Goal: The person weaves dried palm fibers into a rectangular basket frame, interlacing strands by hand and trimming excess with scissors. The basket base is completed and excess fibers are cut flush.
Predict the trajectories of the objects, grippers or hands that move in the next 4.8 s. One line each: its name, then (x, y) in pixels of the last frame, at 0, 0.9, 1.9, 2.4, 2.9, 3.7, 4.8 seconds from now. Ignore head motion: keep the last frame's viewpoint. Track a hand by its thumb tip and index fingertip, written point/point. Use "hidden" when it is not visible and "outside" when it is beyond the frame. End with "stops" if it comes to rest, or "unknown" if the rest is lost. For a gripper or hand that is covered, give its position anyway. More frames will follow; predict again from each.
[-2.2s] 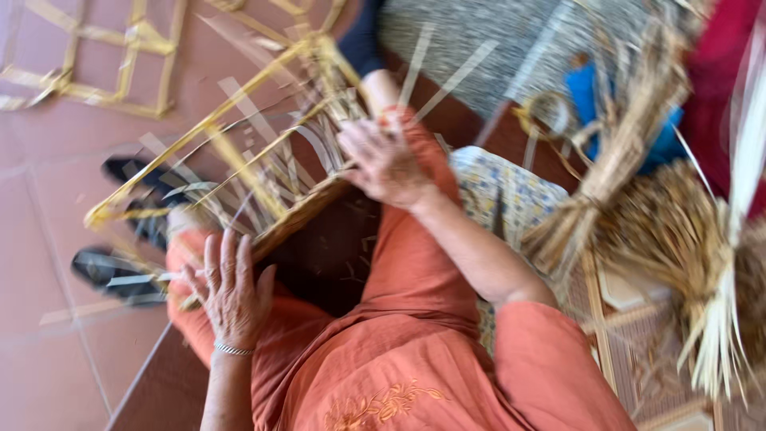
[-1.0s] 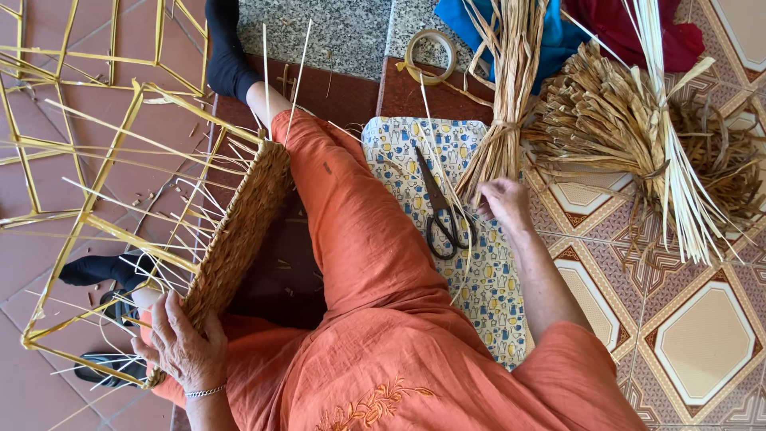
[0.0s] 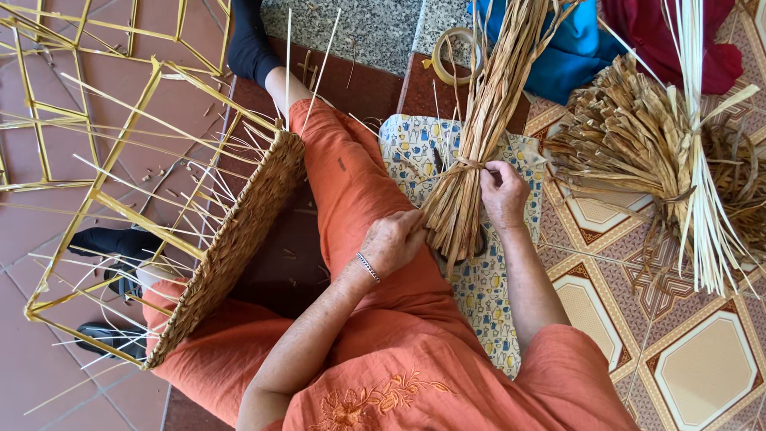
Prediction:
long bundle of dried brown fibers: (491, 120) (475, 121) (540, 128) (532, 135) (693, 106) (496, 88) (496, 88)
black scissors: (455, 210) (455, 210) (455, 210) (455, 210) (455, 210) (450, 214) (571, 248)
thin pale stick: hidden hidden (497, 151) (484, 154) (428, 196) (382, 186) (425, 200)
short brown fiber tie: (469, 165) (470, 160) hidden hidden (493, 145) stops
left hand: (424, 232)/(421, 215) (439, 158)/(443, 154) (470, 232)/(471, 196) (466, 200)/(457, 190) (439, 183)/(439, 190) (418, 225)/(425, 224) (446, 232)/(457, 240)
right hand: (483, 163)/(485, 162) (482, 162)/(484, 164) (503, 172)/(514, 159) (499, 175)/(507, 157) (716, 87)/(745, 70) (439, 209)/(464, 185) (555, 248)/(553, 230)

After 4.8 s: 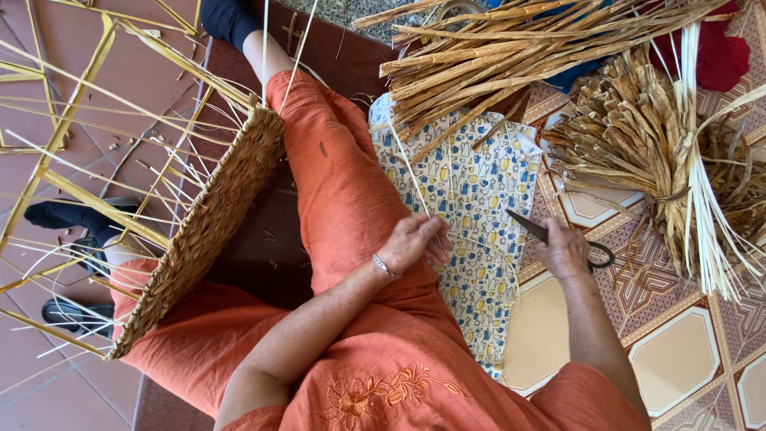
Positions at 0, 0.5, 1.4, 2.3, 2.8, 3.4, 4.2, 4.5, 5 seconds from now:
rectangular yellow basket frame with woven base: (144, 192) (144, 192) (144, 192) (144, 192) (144, 192) (144, 192) (144, 192) (73, 170) (36, 195)
thin pale stick: (415, 186) (430, 248) (403, 209) hidden hidden hidden hidden hidden hidden
thin pale fiber strip: hidden (449, 185) (484, 213) (652, 313) hidden hidden hidden hidden hidden
dried brown fiber strand with thick end: hidden hidden hidden hidden (491, 91) (410, 92) (125, 268) (140, 247) (82, 317)
left hand: (436, 220)/(446, 229) (432, 234)/(443, 242) (419, 230)/(433, 234) (514, 334)/(509, 297) (350, 266)/(357, 253) (239, 306)/(240, 294) (123, 296)/(120, 284) (107, 281)/(118, 260) (50, 389)/(50, 367)
right hand: (543, 239)/(542, 221) (467, 188)/(481, 177) (516, 246)/(516, 246) (572, 295)/(574, 269) (432, 111)/(429, 108) (387, 92)/(386, 91) (114, 277)/(112, 277) (91, 291)/(90, 287) (108, 288)/(106, 284)

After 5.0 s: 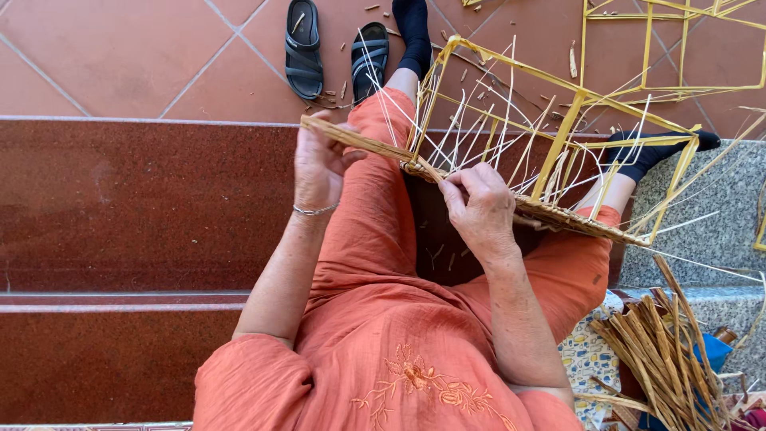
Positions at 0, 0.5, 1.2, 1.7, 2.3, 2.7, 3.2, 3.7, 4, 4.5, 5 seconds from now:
rectangular yellow basket frame with woven base: (548, 150) (549, 156) (552, 155) (547, 160) (546, 161) (545, 157) (550, 161) (547, 158) (547, 161) (545, 180) (527, 192)
dried brown fiber strand with thick end: (401, 156) (426, 170) (463, 151) (435, 189) (454, 211) (473, 210) (489, 160) (482, 190) (477, 198) (481, 262) (469, 251)
left hand: (311, 128)/(325, 116) (423, 170)/(422, 160) (421, 159)/(425, 148) (429, 157)/(426, 152) (432, 153)/(436, 146) (450, 156)/(440, 155) (443, 197)/(448, 184) (436, 157)/(434, 162) (443, 173)/(440, 166) (442, 179)/(455, 162) (415, 186)/(422, 164)
right hand: (443, 183)/(450, 183) (430, 164)/(434, 159) (433, 175)/(432, 163) (442, 182)/(460, 194) (457, 226)/(488, 197) (473, 221)/(485, 210) (484, 160)/(495, 162) (488, 202)/(501, 199) (461, 195)/(477, 204) (512, 312)/(514, 311) (584, 346)/(595, 345)

